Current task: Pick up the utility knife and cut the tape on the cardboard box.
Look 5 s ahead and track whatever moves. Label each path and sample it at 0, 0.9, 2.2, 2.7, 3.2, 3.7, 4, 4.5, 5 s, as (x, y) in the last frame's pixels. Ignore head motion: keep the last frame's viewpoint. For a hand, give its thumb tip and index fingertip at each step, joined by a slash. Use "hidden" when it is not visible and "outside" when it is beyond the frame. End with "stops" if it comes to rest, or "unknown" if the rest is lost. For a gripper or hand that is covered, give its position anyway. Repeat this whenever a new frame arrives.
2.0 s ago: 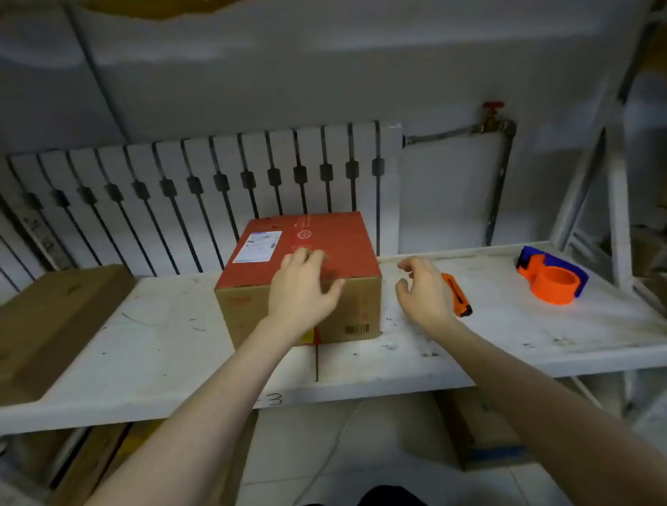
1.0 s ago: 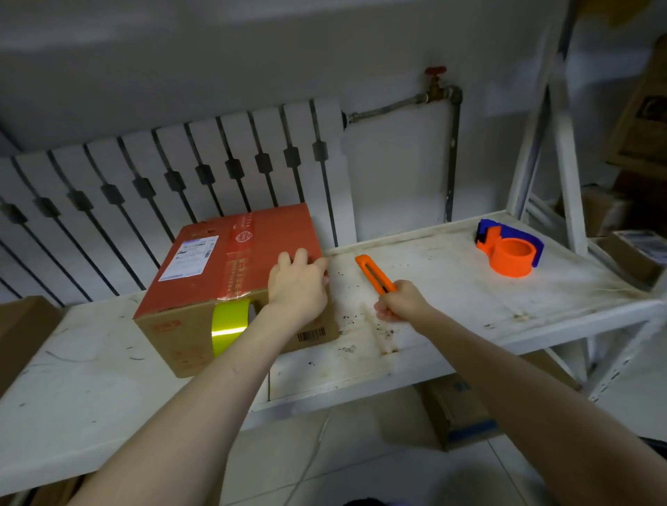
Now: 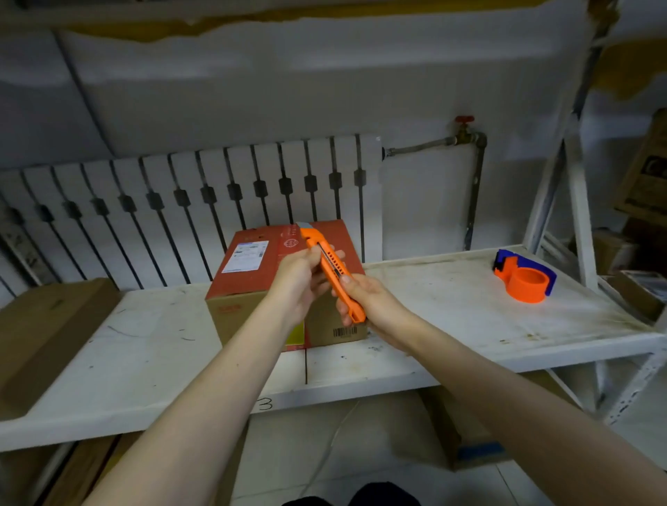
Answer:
orange utility knife: (333, 273) (318, 250) (310, 265) (312, 264) (310, 269) (304, 283) (305, 282) (298, 281) (326, 324)
yellow tape roll: (294, 330) (294, 330) (290, 339) (299, 364) (292, 376) (293, 404) (297, 391) (297, 393) (298, 403)
red-topped cardboard box: (287, 282) (287, 282) (287, 282) (288, 282) (288, 289) (285, 306) stops
left hand: (317, 247)/(334, 248) (274, 266)/(271, 274) (286, 302)/(291, 328) (292, 322)/(290, 337) (297, 334)/(294, 343) (301, 366)/(293, 367) (297, 371)/(295, 356) (295, 344)/(296, 356) (289, 340)/(294, 354)
right hand: (339, 275)/(332, 294) (324, 252)/(323, 266) (309, 287)/(289, 283) (312, 288)/(291, 284) (295, 297)/(296, 294) (302, 301)/(294, 306) (297, 291)/(311, 278) (296, 280)/(310, 279) (315, 318)/(326, 312)

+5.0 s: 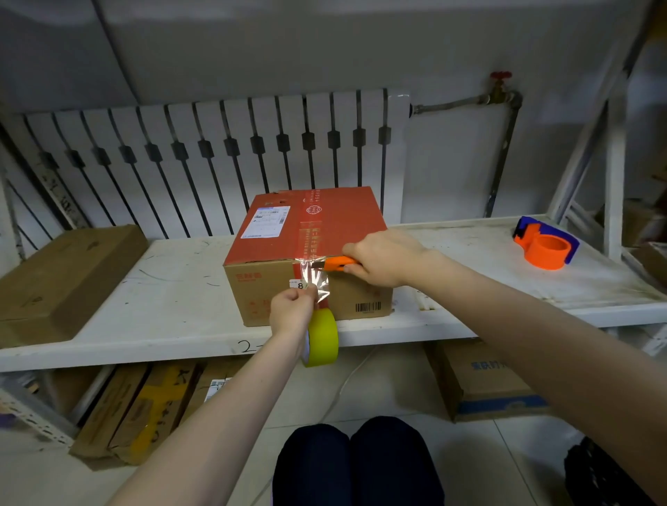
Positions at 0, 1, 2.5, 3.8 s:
orange utility knife: (351, 264) (347, 262) (348, 273) (355, 235)
right hand: (339, 262)/(349, 258) (332, 260)/(341, 256) (338, 270)/(349, 267) (317, 244)/(314, 238)

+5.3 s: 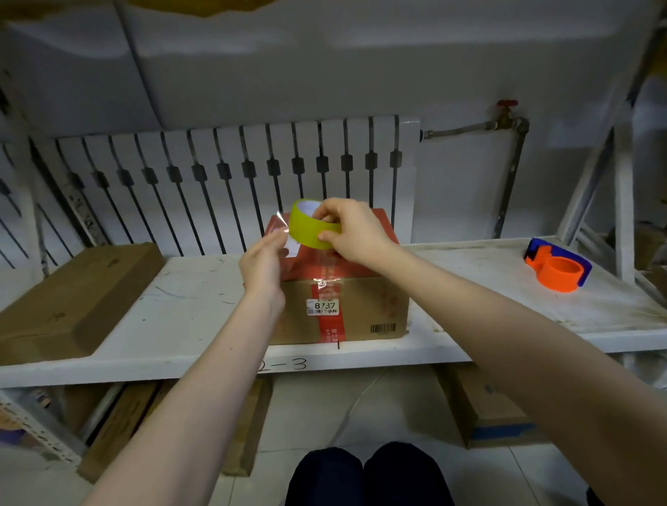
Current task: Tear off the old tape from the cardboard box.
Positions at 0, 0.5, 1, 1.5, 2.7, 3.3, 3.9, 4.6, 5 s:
yellow tape roll: (314, 224) (292, 232) (300, 243) stops
left hand: (288, 235)/(287, 229) (259, 266)/(262, 250) (317, 274)/(316, 276) (326, 277)/(313, 281) (319, 293)/(312, 279) (315, 307)/(310, 277) (311, 285)/(312, 275) (323, 286)/(311, 279) (330, 296)/(317, 272)
right hand: (318, 236)/(312, 217) (298, 239)/(291, 224) (333, 267)/(331, 268) (332, 278)/(339, 274) (331, 308)/(345, 276) (344, 310)/(349, 275) (325, 299)/(345, 273) (344, 307)/(348, 276) (343, 311)/(346, 279)

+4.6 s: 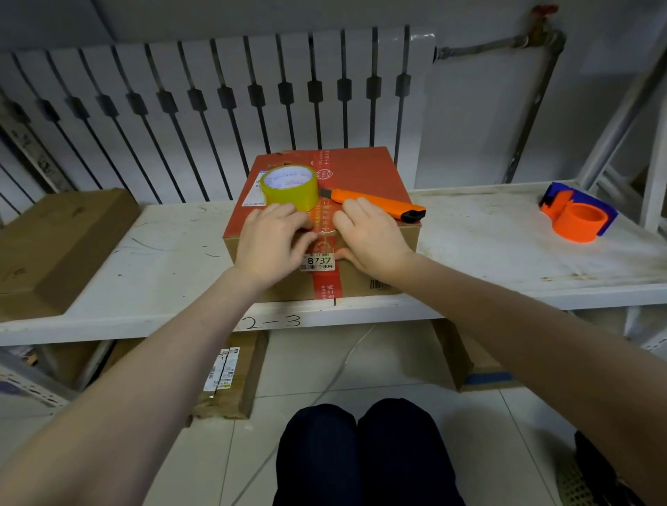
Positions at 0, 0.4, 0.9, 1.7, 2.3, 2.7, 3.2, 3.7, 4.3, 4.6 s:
left hand: (317, 238)/(303, 231) (326, 250)/(310, 222) (302, 243)/(304, 225) (309, 247)/(304, 232) (326, 242)/(305, 237) (306, 242)/(305, 229) (295, 251)/(303, 232) (309, 257)/(303, 230) (290, 250)/(303, 228) (276, 212)/(276, 205)
right hand: (342, 262)/(347, 227) (341, 267)/(345, 230) (329, 261)/(346, 225) (326, 231)/(340, 219) (345, 234)/(344, 222) (323, 236)/(335, 216) (321, 259)/(337, 224) (346, 260)/(342, 231) (321, 190)/(295, 171) (314, 191)/(310, 188)

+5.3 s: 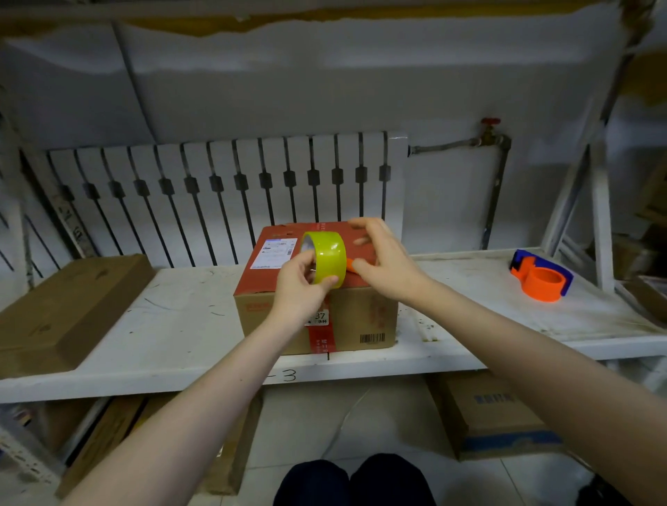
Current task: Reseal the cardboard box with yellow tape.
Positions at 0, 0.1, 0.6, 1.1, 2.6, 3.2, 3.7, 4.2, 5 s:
yellow tape roll: (324, 260) (329, 260) (331, 264) (341, 273) (344, 313) (343, 324) (348, 329) (351, 328) (346, 338)
left hand: (339, 275)/(336, 252) (344, 277)/(341, 253) (348, 280)/(345, 258) (350, 285)/(347, 267) (328, 262)/(330, 265) (336, 274)/(323, 270) (338, 276)/(342, 271) (345, 281)/(346, 276) (344, 287)/(344, 289)
right hand: (351, 257)/(348, 222) (341, 262)/(345, 222) (342, 270)/(351, 252) (354, 256)/(355, 258) (347, 258)/(359, 241) (360, 272)/(360, 274) (357, 287)/(356, 278) (359, 287)/(358, 282) (356, 291)/(355, 294)

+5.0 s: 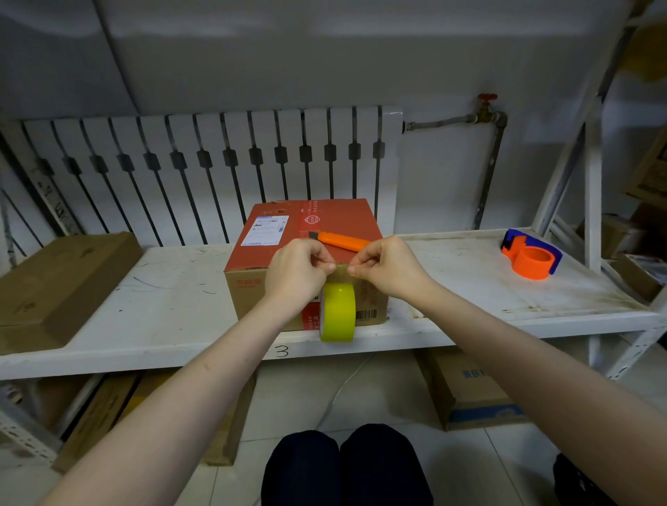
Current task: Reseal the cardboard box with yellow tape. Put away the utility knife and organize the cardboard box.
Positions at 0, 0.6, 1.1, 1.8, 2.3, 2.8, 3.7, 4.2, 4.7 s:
orange utility knife: (352, 243) (352, 243) (352, 243) (352, 243) (352, 243) (352, 243) (352, 243) (355, 243) (369, 225)
yellow tape roll: (338, 312) (346, 317) (345, 304) (344, 275) (361, 279) (443, 252) (492, 260) stops
left hand: (336, 262)/(335, 265) (348, 266)/(343, 273) (332, 262)/(336, 265) (330, 257)/(318, 254) (354, 256)/(353, 260) (400, 241)/(404, 254) (429, 235)/(434, 237) (333, 226)/(344, 223) (357, 206)/(370, 224)
right hand: (347, 266)/(347, 269) (338, 269)/(345, 273) (343, 296)/(350, 300) (349, 292)/(347, 286) (359, 276)/(350, 275) (452, 248)/(447, 262) (461, 272)/(459, 255) (357, 239)/(365, 233) (389, 219)/(367, 235)

